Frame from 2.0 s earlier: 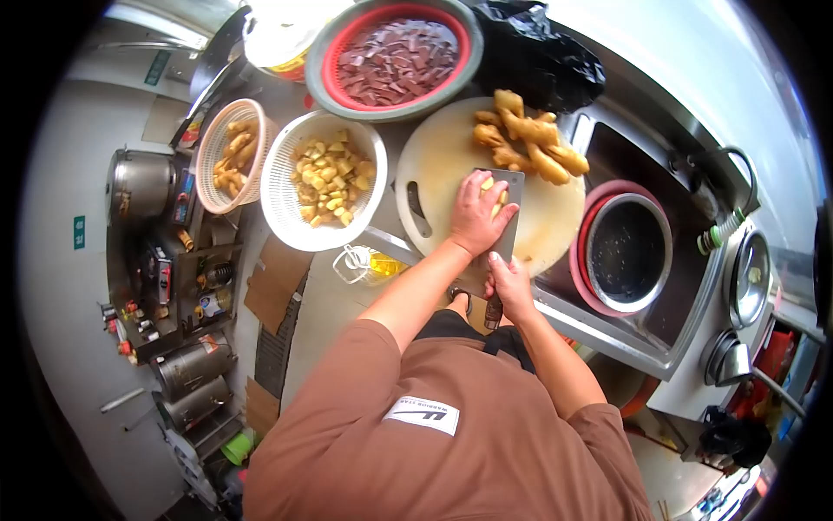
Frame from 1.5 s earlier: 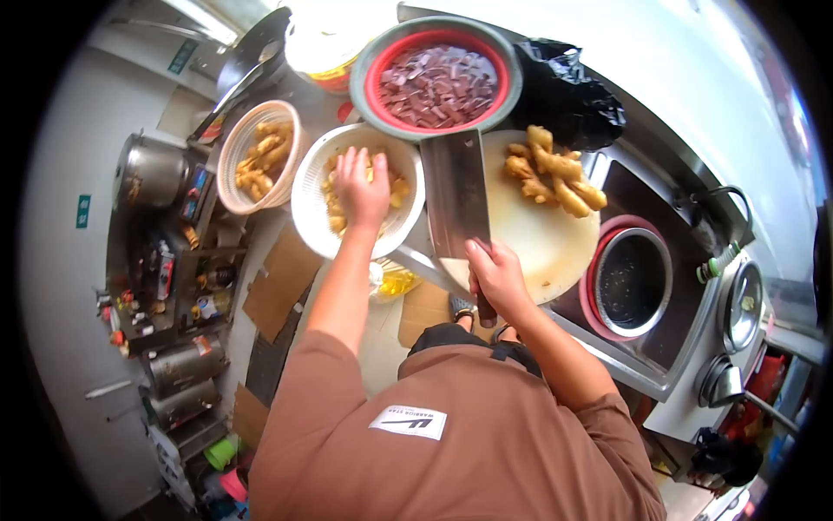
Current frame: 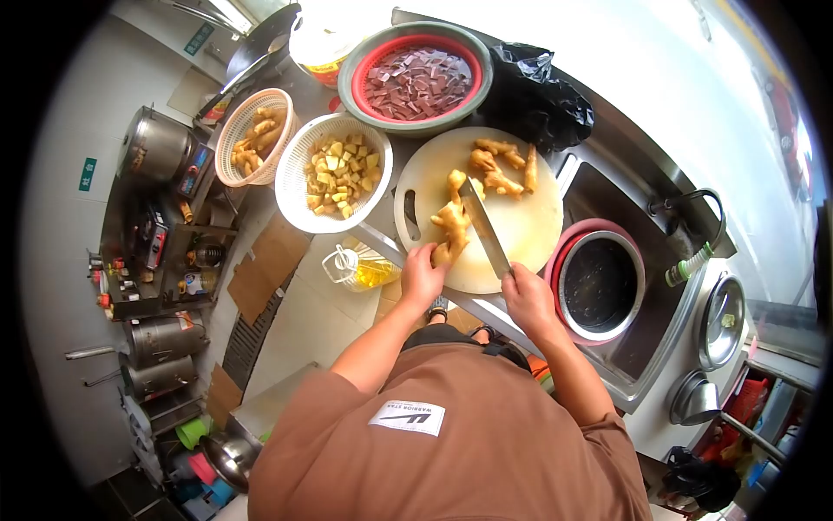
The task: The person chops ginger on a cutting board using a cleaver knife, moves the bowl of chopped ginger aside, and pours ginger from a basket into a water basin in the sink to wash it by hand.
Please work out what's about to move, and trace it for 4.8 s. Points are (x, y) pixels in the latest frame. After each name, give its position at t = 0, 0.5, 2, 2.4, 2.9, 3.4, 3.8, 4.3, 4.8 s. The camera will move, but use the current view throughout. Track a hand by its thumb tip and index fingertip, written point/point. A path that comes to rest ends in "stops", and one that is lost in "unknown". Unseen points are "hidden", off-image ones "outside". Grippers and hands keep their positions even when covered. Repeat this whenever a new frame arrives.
steel cleaver: (485, 231) (468, 223) (475, 250) (465, 234) (462, 240) (506, 244) (510, 217) (520, 212) (491, 202)
left hand: (447, 265)/(435, 248) (449, 261)/(437, 244) (444, 243)/(430, 234) (443, 243)/(436, 239) (443, 242)/(437, 238) (443, 240)/(433, 230) (470, 227)/(464, 209) stops
right hand: (507, 275)/(508, 268) (489, 262)/(496, 266) (498, 292)/(505, 295) (485, 283)/(488, 281) (484, 288)/(490, 287) (522, 289)/(527, 289) (526, 268)/(528, 266) (535, 264)/(540, 266) (512, 242)/(518, 245)

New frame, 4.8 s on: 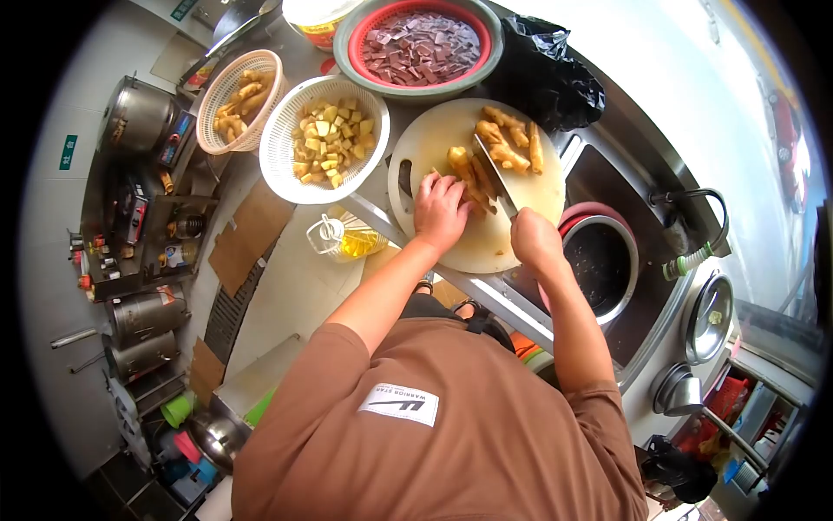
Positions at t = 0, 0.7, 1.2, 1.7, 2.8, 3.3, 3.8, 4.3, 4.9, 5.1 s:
steel cleaver: (495, 178) (507, 167) (484, 169) (480, 176) (542, 248) (535, 220) (550, 241) (537, 241) (525, 216) (508, 205)
large branched ginger root: (467, 186) (471, 184) (466, 189) (466, 188) (482, 194) (483, 210) (477, 211) (484, 214) (486, 202) (479, 198)
left hand: (468, 204)/(463, 185) (466, 206)/(460, 184) (462, 208)/(453, 189) (452, 207)/(449, 187) (446, 213)/(500, 169) (463, 236)/(494, 187) (494, 182)/(503, 182) (454, 251)/(497, 194) (488, 239)/(476, 180) (483, 237)/(468, 175)
right hand: (515, 222)/(520, 225) (521, 210)/(530, 216) (497, 210)/(501, 211) (504, 218)/(510, 219) (538, 289)/(537, 291) (542, 265)/(546, 269) (547, 282)/(548, 284) (537, 286)/(536, 286) (534, 259)/(535, 264) (527, 246)/(530, 250)

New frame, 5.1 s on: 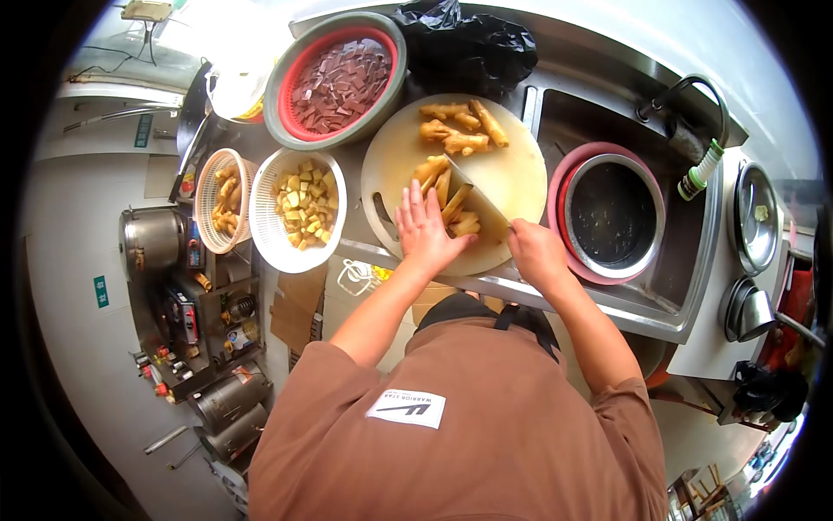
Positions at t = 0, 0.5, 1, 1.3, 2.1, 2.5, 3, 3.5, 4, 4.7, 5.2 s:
steel cleaver: (475, 198) (474, 188) (449, 170) (436, 160) (430, 153) (421, 163) (433, 165) (417, 156) (420, 152) (417, 161) (453, 179)
left hand: (470, 236)/(428, 185) (466, 228)/(423, 172) (469, 227)/(423, 178) (468, 227)/(424, 181) (469, 224)/(421, 176) (465, 229)/(421, 183) (470, 221)/(423, 177) (471, 216)/(425, 174) (467, 219)/(422, 182) stops
right hand: (511, 231)/(517, 233) (510, 224)/(518, 228) (495, 204)/(504, 207) (477, 194)/(486, 195) (472, 177)/(486, 181) (457, 187)/(474, 190) (486, 193)/(492, 194) (464, 179)/(475, 181) (463, 176)/(481, 175) (455, 182)/(470, 179) (492, 206)/(511, 207)

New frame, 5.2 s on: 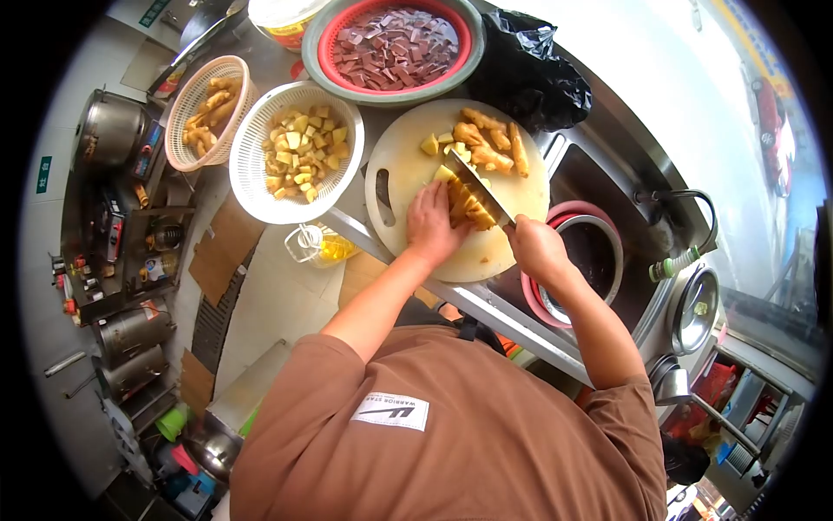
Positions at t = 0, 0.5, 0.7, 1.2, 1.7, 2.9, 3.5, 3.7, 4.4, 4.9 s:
steel cleaver: (478, 190) (464, 165) (475, 172) (451, 175) (476, 150) (441, 170) (462, 198) (458, 198) (447, 202) (444, 193)
large branched ginger root: (467, 204) (466, 203) (461, 203) (457, 205) (463, 198) (445, 204) (447, 208) (449, 212) (441, 217) (439, 215)
left hand: (470, 224)/(443, 183) (472, 222)/(446, 184) (467, 222)/(441, 187) (460, 223)/(440, 189) (489, 229)/(475, 205) (449, 222)/(443, 199) (446, 226)/(435, 205) (446, 226)/(438, 206) (438, 227)/(432, 214) (439, 229)/(431, 217)
right hand: (506, 229)/(520, 236) (494, 202)/(504, 207) (506, 215)/(520, 223) (479, 212)/(493, 217) (498, 191)/(508, 197) (466, 212)/(482, 219) (500, 240)/(510, 243) (492, 241)/(500, 243) (480, 242)/(492, 246) (479, 236)/(494, 239)

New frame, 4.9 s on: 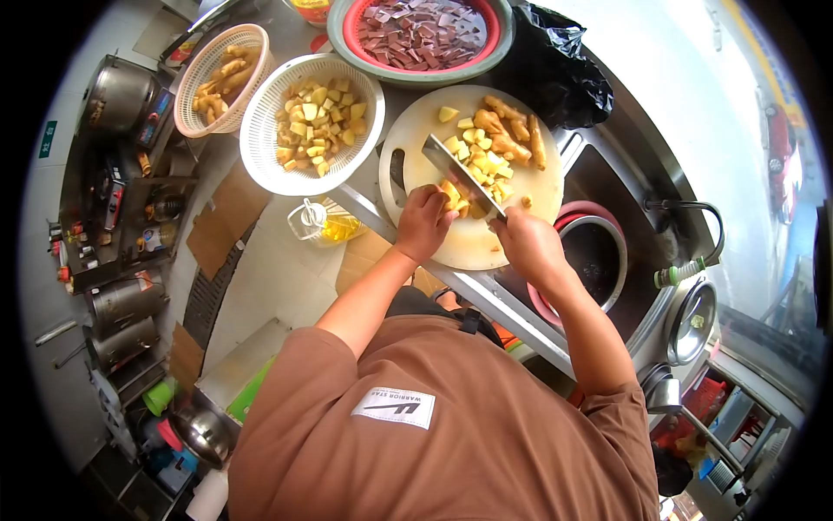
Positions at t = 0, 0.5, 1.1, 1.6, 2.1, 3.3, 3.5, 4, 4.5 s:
steel cleaver: (463, 177) (442, 160) (543, 181) (523, 246) (489, 235) (528, 228) (526, 232) (518, 217) (499, 213)
heap of chopped ginger: hidden hidden (466, 192) (473, 194) (486, 201) (319, 119) stops
handful of ginger cubes: hidden hidden (471, 146) (471, 146) (471, 146) (486, 155) (488, 162) (495, 169) (495, 184)
left hand: (453, 214)/(446, 201) (455, 211)/(452, 199) (462, 220)/(455, 188) (480, 221)/(484, 174) (502, 227)/(501, 189) (482, 144)/(468, 116) (494, 145)/(477, 115) (507, 181)/(497, 145) (505, 200)/(501, 166)
right hand: (495, 224)/(509, 229) (468, 204)/(480, 209) (544, 227)/(538, 230) (516, 267)/(508, 276) (473, 249)/(469, 261) (521, 262)/(516, 273) (514, 264)/(510, 272) (513, 251)/(509, 263) (494, 244)/(491, 256)

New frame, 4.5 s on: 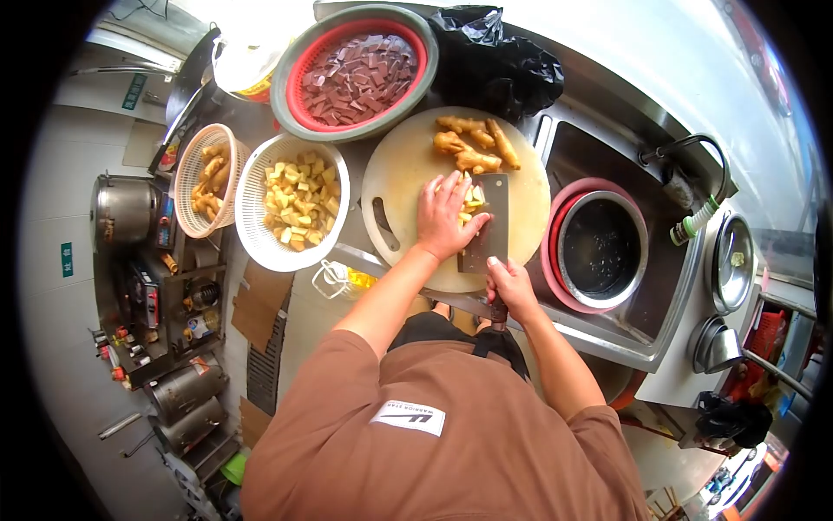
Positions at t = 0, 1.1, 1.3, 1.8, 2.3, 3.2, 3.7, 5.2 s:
steel cleaver: (485, 228) (455, 202) (529, 225) (499, 219) (452, 187) (458, 190) (513, 206) (459, 182)
handful of ginger cubes: (470, 202) (276, 199) hidden hidden hidden hidden hidden hidden
knobby ginger piece: (466, 152) (468, 155) (468, 155) (450, 196) (446, 198) (447, 195) (453, 206) (445, 202)
left hand: (485, 214)/(469, 183) (340, 172)/(333, 163) (449, 154)/(439, 134) (432, 188)/(433, 162) (426, 213)/(420, 198) (418, 152)/(424, 143) (423, 207)/(430, 191) (443, 229)/(429, 207)
right hand: (489, 260)/(492, 272) (461, 257)/(464, 266) (520, 271)/(519, 279) (516, 267)/(518, 276) (478, 226)/(490, 234) (489, 230)/(496, 234) (530, 250)/(533, 253) (491, 232)/(499, 233)

